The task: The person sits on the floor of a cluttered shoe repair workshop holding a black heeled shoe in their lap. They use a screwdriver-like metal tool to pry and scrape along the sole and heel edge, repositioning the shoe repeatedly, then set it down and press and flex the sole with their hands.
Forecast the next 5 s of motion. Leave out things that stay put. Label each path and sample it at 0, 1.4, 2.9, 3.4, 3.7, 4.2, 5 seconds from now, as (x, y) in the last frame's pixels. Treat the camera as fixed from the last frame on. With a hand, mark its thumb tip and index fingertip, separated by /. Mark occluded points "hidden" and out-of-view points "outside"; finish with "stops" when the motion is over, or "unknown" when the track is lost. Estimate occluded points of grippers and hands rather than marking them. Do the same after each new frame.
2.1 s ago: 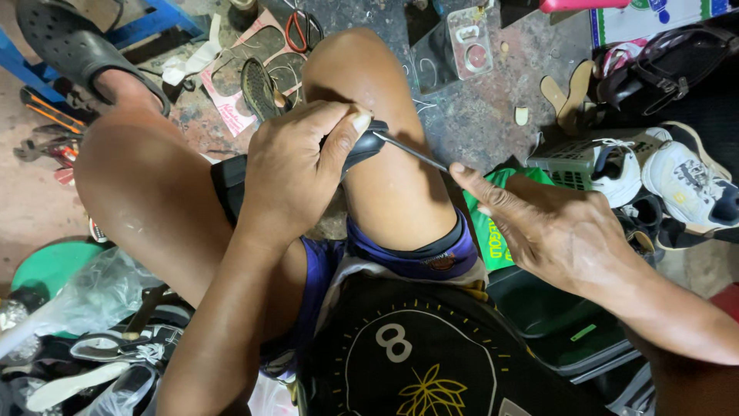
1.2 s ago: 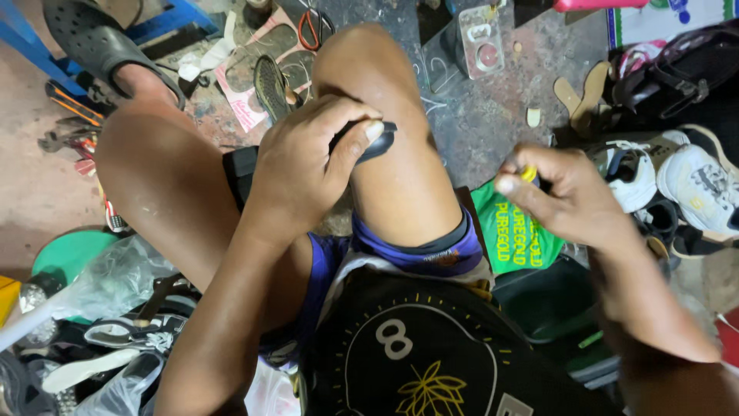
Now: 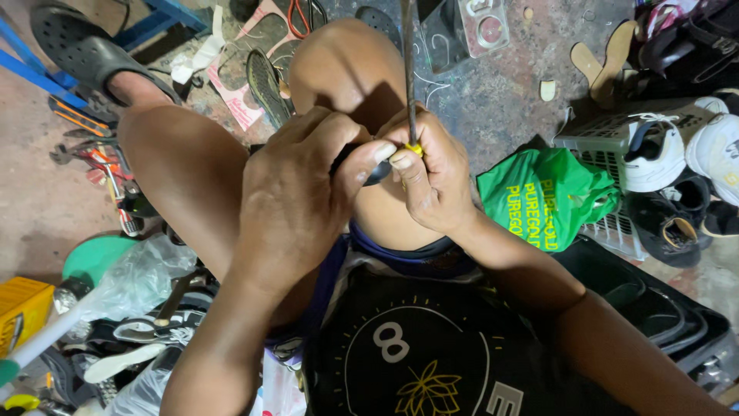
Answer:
black heeled loafer: (341, 165) (323, 165) (299, 171) (246, 181) (218, 198) (257, 186) (225, 188)
screwdriver with yellow and black handle: (411, 110) (408, 101) (428, 106) (398, 107) (357, 125) (378, 105) (425, 168)
left hand: (391, 145)/(362, 137) (324, 119)/(344, 124) (297, 210)/(292, 190) (239, 215)/(242, 194) (234, 213)/(233, 202) (228, 275)/(208, 264) (336, 164)/(258, 141)
right hand: (394, 155)/(390, 146) (386, 131)/(394, 138) (404, 142)/(404, 140) (369, 148)/(364, 140) (348, 170)/(347, 151) (345, 175)/(346, 128) (436, 200)/(419, 157)

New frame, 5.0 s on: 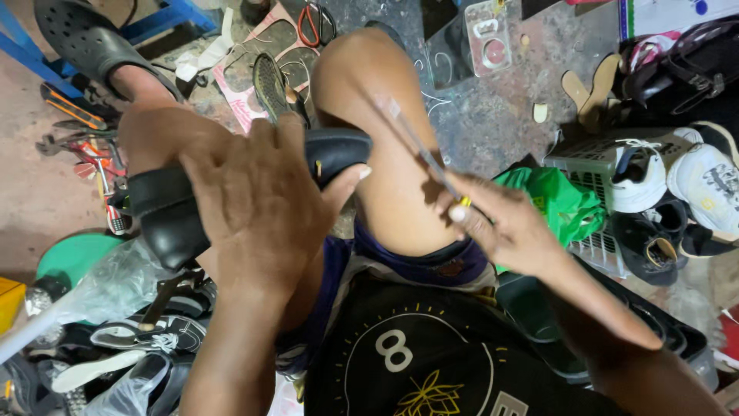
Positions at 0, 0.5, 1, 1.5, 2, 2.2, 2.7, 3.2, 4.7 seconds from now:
black heeled loafer: (248, 185) (247, 196) (242, 200) (230, 203) stops
screwdriver with yellow and black handle: (441, 177) (436, 203) (435, 199) (420, 197) (432, 203) (442, 203) (429, 205) (420, 202) (428, 192)
left hand: (358, 168)/(284, 140) (365, 178)/(323, 128) (364, 179)/(336, 131) (357, 177)/(328, 143) (355, 187)/(327, 148) (354, 184)/(323, 145) (357, 183)/(326, 142) (355, 177)/(326, 137) (353, 185)/(323, 146)
right hand: (451, 209)/(436, 166) (453, 233)/(435, 194) (456, 234)/(435, 195) (439, 234)/(418, 192) (451, 233)/(422, 190) (468, 241)/(441, 197) (447, 235)/(427, 195) (436, 230)/(411, 186) (467, 231)/(425, 183)

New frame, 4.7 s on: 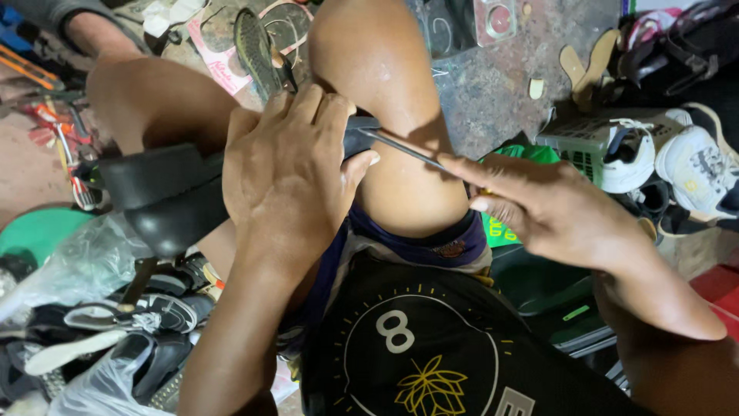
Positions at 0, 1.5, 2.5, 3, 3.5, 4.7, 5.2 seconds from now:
black heeled loafer: (233, 176) (237, 178) (239, 175) (232, 179) (226, 178) (230, 182) (216, 180)
screwdriver with yellow and black handle: (445, 169) (454, 192) (438, 171) (431, 179) (420, 166) (422, 175) (423, 174)
left hand: (369, 160)/(339, 114) (373, 160)/(339, 110) (373, 164)/(338, 115) (369, 164)/(331, 120) (361, 160)/(324, 122) (362, 163)/(326, 123) (322, 207)/(288, 181)
right hand: (483, 211)/(444, 159) (499, 232)/(465, 187) (475, 209)/(442, 161) (472, 219)/(439, 171) (474, 207)/(433, 161) (471, 219)/(429, 165) (453, 207)/(418, 157)

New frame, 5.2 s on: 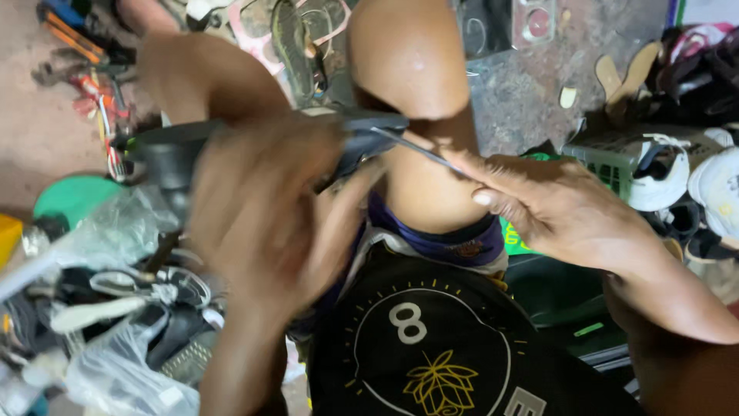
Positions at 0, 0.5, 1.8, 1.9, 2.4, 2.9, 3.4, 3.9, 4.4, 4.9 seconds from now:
black heeled loafer: (260, 150) (250, 151) (234, 110) (230, 121) (238, 125) (243, 122) (242, 111) stops
screwdriver with yellow and black handle: (453, 168) (445, 159) (457, 187) (443, 181) (426, 178) (417, 167) (434, 170) (418, 162) (426, 165) (424, 166)
left hand: (356, 187)/(325, 158) (288, 193)/(270, 169) (329, 134)/(272, 98) (330, 131)/(292, 106) (338, 136)/(310, 111) (338, 128)/(321, 115) (339, 124)/(320, 108) (337, 129)/(319, 109) (337, 130)/(321, 119) (335, 135)/(306, 105)
right hand: (479, 203)/(450, 149) (468, 192)/(441, 142) (471, 225)/(462, 174) (463, 224)/(453, 174) (443, 218)/(429, 165) (439, 208)/(421, 150) (460, 215)/(442, 158) (447, 211)/(425, 155) (441, 207)/(410, 145) (446, 207)/(424, 150)

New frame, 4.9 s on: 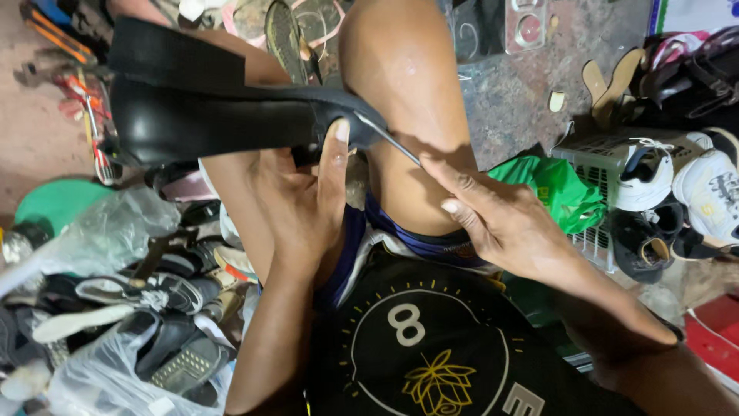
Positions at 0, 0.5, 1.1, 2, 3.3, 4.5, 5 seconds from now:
black heeled loafer: (245, 113) (243, 104) (235, 109) (248, 128) (244, 127) (244, 126) (248, 115)
screwdriver with yellow and black handle: (425, 168) (424, 160) (450, 190) (419, 168) (409, 160) (413, 159) (413, 151)
left hand: (339, 136)/(310, 106) (339, 130)/(310, 103) (331, 126)/(307, 113) (326, 134)/(323, 126) (327, 140)/(315, 127) (328, 136)/(315, 124) (330, 132)/(318, 121)
right hand: (447, 208)/(426, 152) (448, 203)/(421, 141) (464, 222)/(445, 172) (447, 209)/(425, 162) (451, 202)/(406, 149) (458, 204)/(418, 150) (439, 190)/(398, 129)

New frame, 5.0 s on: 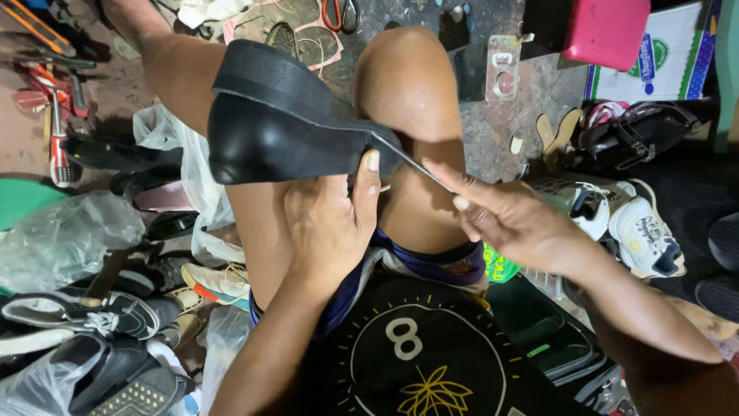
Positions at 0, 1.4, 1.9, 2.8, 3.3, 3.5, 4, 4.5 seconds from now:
black heeled loafer: (300, 136) (314, 99) (306, 125) (305, 137) (309, 138) (306, 132) (314, 144) (298, 151)
screwdriver with yellow and black handle: (439, 183) (426, 157) (444, 189) (439, 190) (435, 190) (439, 191) (441, 197) (476, 212)
left hand: (376, 159)/(363, 149) (379, 148)/(368, 150) (373, 150)/(359, 138) (372, 158)/(363, 144) (374, 158)/(362, 143) (375, 155)/(358, 134) (363, 155)/(364, 178) (351, 165)/(350, 154)
right hand: (457, 218)/(430, 163) (456, 203)/(427, 156) (471, 226)/(447, 183) (452, 216)/(429, 170) (457, 223)/(438, 176) (446, 214)/(427, 168) (466, 233)/(447, 182) (485, 239)/(463, 192)

